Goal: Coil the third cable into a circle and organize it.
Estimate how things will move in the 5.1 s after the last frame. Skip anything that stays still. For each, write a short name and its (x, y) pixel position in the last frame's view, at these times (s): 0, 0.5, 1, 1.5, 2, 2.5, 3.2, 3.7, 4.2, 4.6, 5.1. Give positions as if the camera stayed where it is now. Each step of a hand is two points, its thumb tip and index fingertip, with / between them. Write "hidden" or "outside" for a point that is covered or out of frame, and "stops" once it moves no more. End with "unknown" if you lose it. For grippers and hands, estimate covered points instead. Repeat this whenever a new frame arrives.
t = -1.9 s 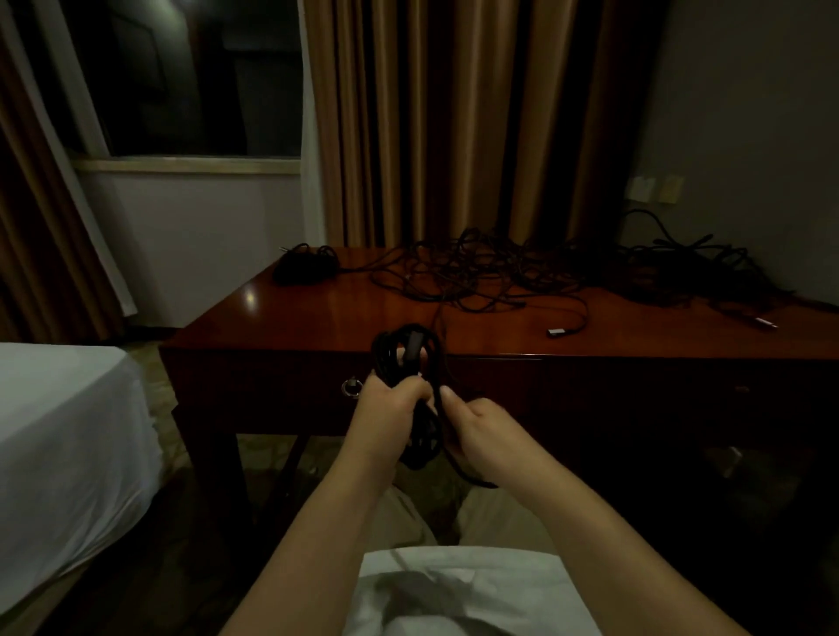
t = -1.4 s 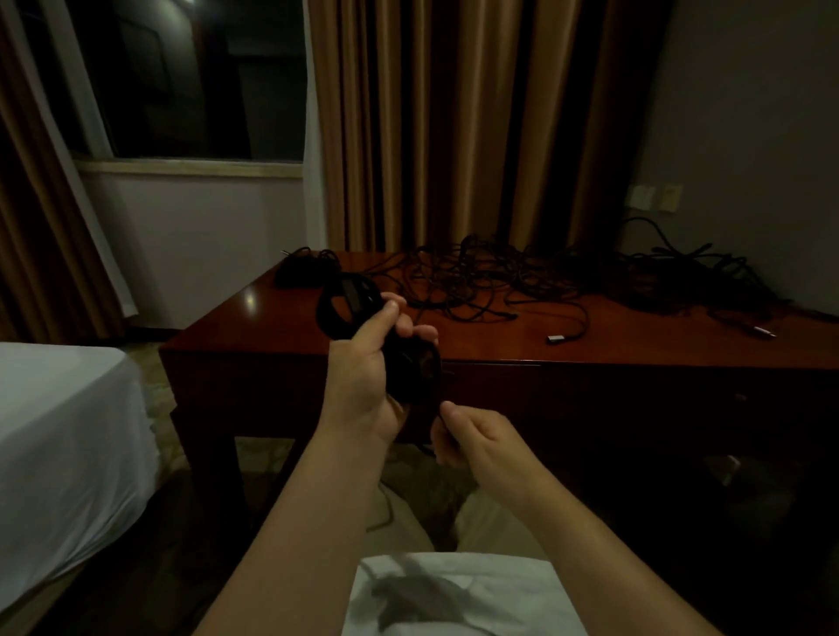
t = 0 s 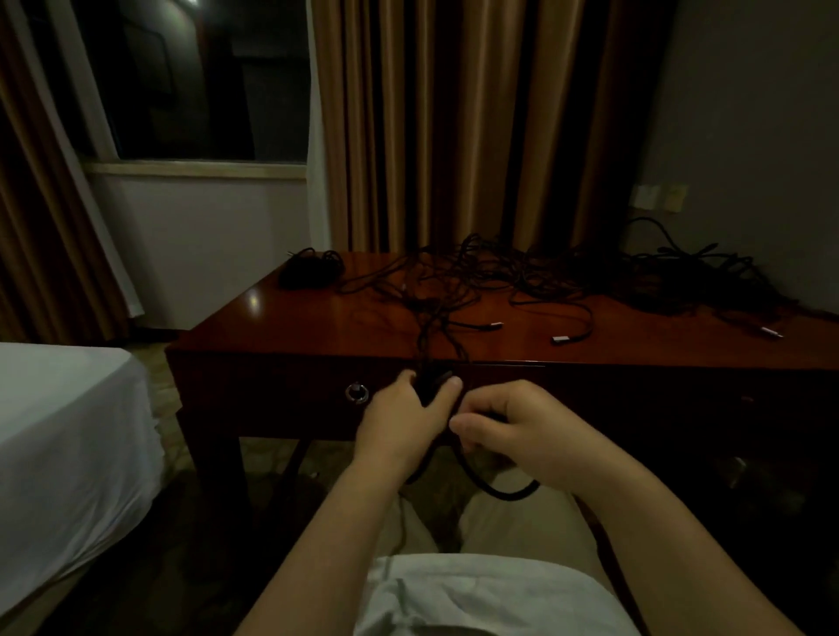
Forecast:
black cable: (431, 391) (442, 419) (437, 415) (390, 369) (406, 363) (457, 416) (406, 377) (429, 351) (364, 324) (359, 328) (478, 423)
left hand: (462, 373)/(434, 388) (452, 449)/(445, 436) (470, 405)/(498, 362) (406, 322)/(421, 337) (410, 368)/(410, 368) (480, 455)/(486, 443) (436, 339)/(442, 343) (430, 345)/(430, 345) (380, 314)/(383, 336) (370, 311)/(369, 316) (513, 449)/(500, 440)
right hand: (442, 411)/(458, 444) (516, 404)/(505, 417) (474, 356)/(458, 418) (444, 412)/(427, 439) (449, 405)/(451, 429) (485, 362)/(510, 396) (460, 402)/(462, 449) (445, 458)/(455, 473) (496, 443)/(479, 449) (439, 456)/(428, 453) (499, 395)/(499, 393)

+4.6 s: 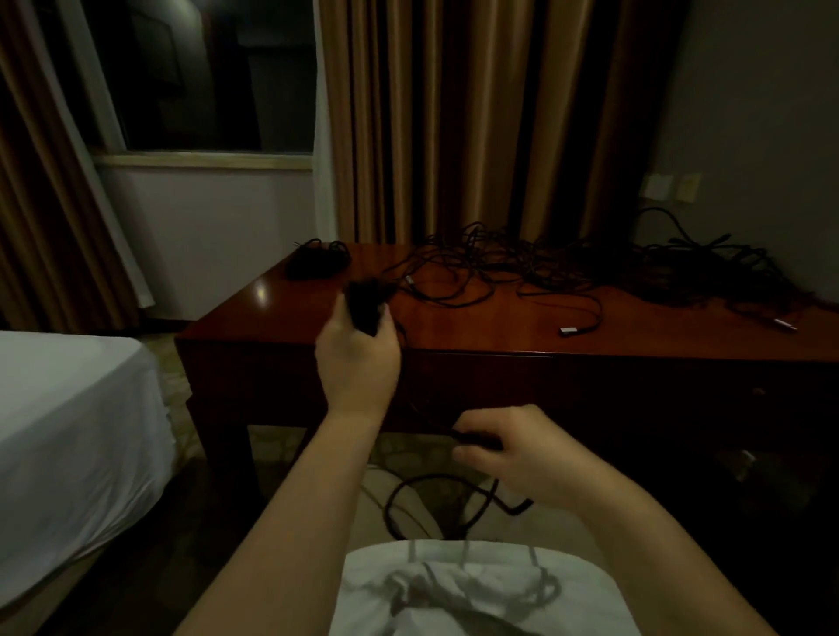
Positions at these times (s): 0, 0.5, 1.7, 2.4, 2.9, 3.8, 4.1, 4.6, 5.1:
black cable: (367, 315) (485, 410) (405, 354) (422, 336) (405, 336) (409, 376) (435, 403) (434, 410) (374, 323)
left hand: (378, 298)/(377, 303) (521, 436)/(508, 427) (423, 364)/(419, 371) (435, 346)/(434, 349) (425, 352)/(417, 351) (431, 356)/(436, 339) (460, 381)/(479, 349) (442, 388)/(455, 382) (379, 326)/(360, 287)
right hand: (446, 442)/(435, 439) (507, 382)/(507, 380) (518, 398)/(507, 367) (465, 460)/(452, 440) (527, 326)/(501, 320) (515, 358)/(506, 401) (480, 368)/(465, 393) (459, 425)/(459, 444) (456, 438)/(460, 457)

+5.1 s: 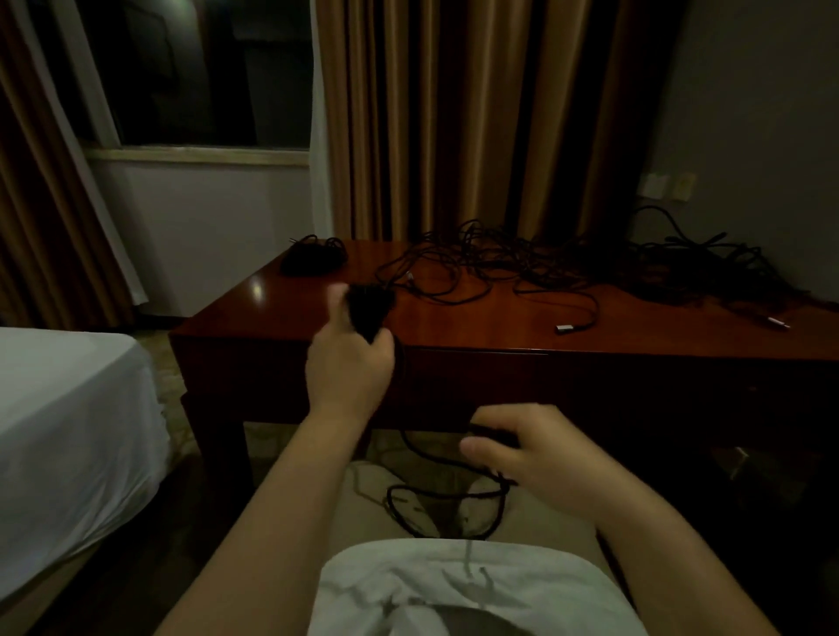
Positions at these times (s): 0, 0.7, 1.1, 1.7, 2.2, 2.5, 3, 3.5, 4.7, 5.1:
black cable: (370, 320) (453, 433) (454, 424) (362, 330) (342, 328) (387, 338) (423, 345) (425, 352) (448, 397) (371, 348)
left hand: (375, 323)/(356, 283) (479, 430)/(493, 420) (472, 417)/(495, 397) (369, 315)/(366, 315) (348, 325)/(336, 323) (411, 326)/(377, 334) (434, 366)/(428, 359) (431, 372)/(412, 374) (463, 394)/(493, 372) (391, 329)/(391, 308)
right hand: (452, 435)/(456, 454) (527, 355)/(521, 382) (462, 407)/(462, 459) (440, 443)/(439, 467) (461, 403)/(464, 422) (438, 356)/(429, 360) (453, 318)/(449, 325) (510, 359)/(505, 340) (464, 409)/(444, 392) (497, 412)/(476, 382)

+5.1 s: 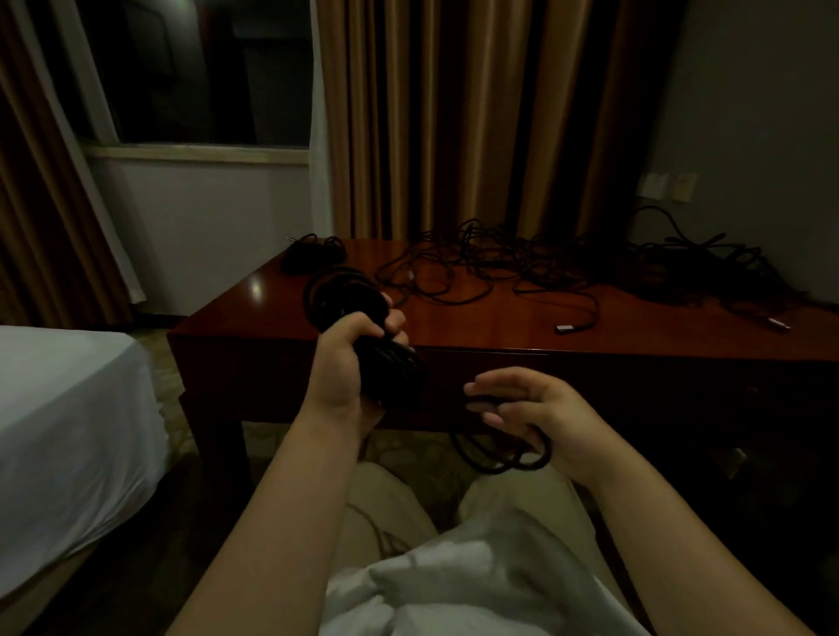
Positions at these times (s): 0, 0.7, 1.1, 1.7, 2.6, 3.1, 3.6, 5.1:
black cable: (371, 348) (358, 337) (378, 310) (355, 300) (455, 375) (454, 365) (398, 329) (391, 323)
left hand: (391, 329)/(392, 308) (389, 321)/(389, 291) (392, 299)/(391, 277) (362, 283)/(360, 269) (511, 379)/(489, 375) (471, 379)/(469, 360) (424, 350)/(404, 344) (410, 340)/(399, 338)
right hand: (497, 412)/(476, 382) (524, 448)/(511, 438) (423, 394)/(417, 416) (427, 390)/(412, 393) (481, 367)/(492, 394) (518, 362)/(529, 337) (520, 454)/(532, 416) (441, 406)/(438, 406)

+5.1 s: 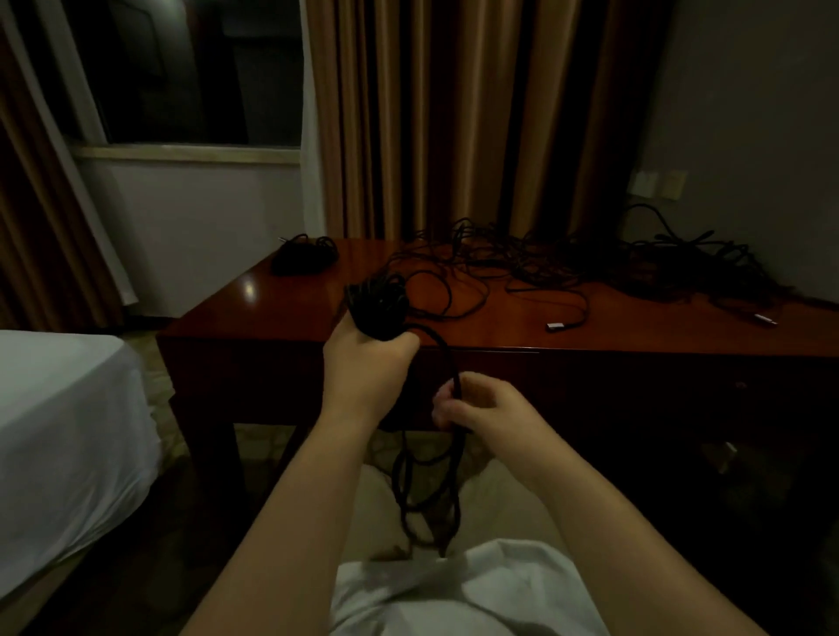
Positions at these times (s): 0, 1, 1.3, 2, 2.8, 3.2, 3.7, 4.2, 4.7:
black cable: (380, 323) (396, 377) (389, 382) (350, 375) (320, 345) (373, 351) (316, 327) (317, 330) (287, 315)
left hand: (399, 339)/(388, 337) (410, 365)/(415, 340) (407, 369)/(407, 347) (368, 359)/(363, 335) (333, 318)/(327, 311) (388, 331)/(381, 304) (329, 307)/(316, 300) (325, 310)/(313, 307) (302, 315)/(300, 302)
right hand: (431, 405)/(428, 405) (439, 441)/(455, 428) (468, 413)/(464, 424) (446, 427)/(434, 433) (493, 457)/(486, 446) (435, 379)/(418, 353) (454, 404)/(452, 415) (448, 423)/(442, 435) (441, 459)/(431, 468)

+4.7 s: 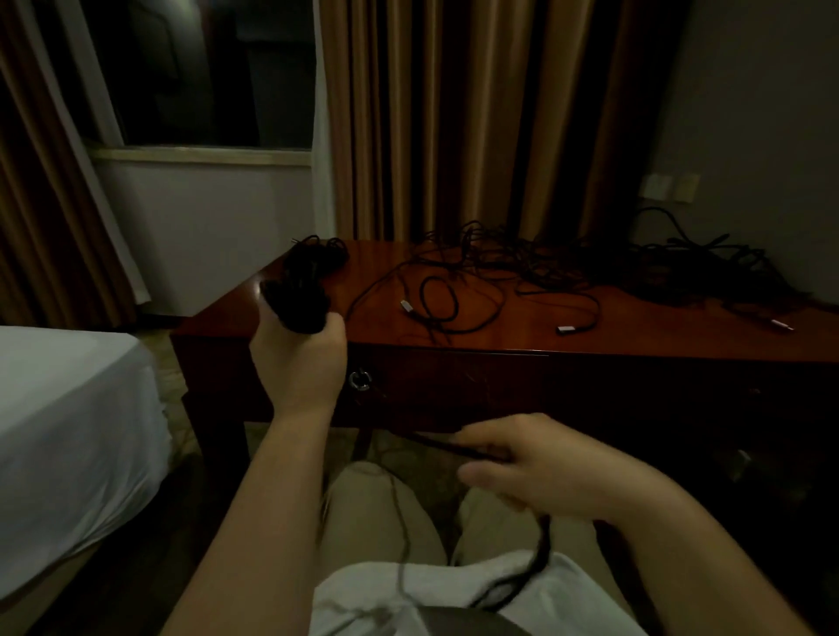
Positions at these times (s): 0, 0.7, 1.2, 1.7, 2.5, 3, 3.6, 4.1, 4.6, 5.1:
black cable: (302, 315) (439, 403) (433, 399) (419, 385) (432, 403) (420, 414) (396, 361) (377, 348) (369, 322) (444, 368)
left hand: (315, 316)/(313, 302) (475, 389)/(473, 384) (451, 412)/(438, 401) (444, 365)/(456, 348) (444, 370)/(453, 383) (450, 425)/(435, 418) (409, 341)/(419, 342) (391, 320)/(393, 318) (382, 305)/(371, 305) (456, 382)/(436, 341)
right hand: (453, 460)/(442, 469) (522, 308)/(522, 342) (544, 308)/(542, 325) (433, 399)/(426, 383) (449, 401)/(454, 382) (488, 320)/(465, 283) (436, 417)/(418, 448) (429, 439)/(434, 456) (474, 426)/(465, 432) (463, 431)/(445, 415)

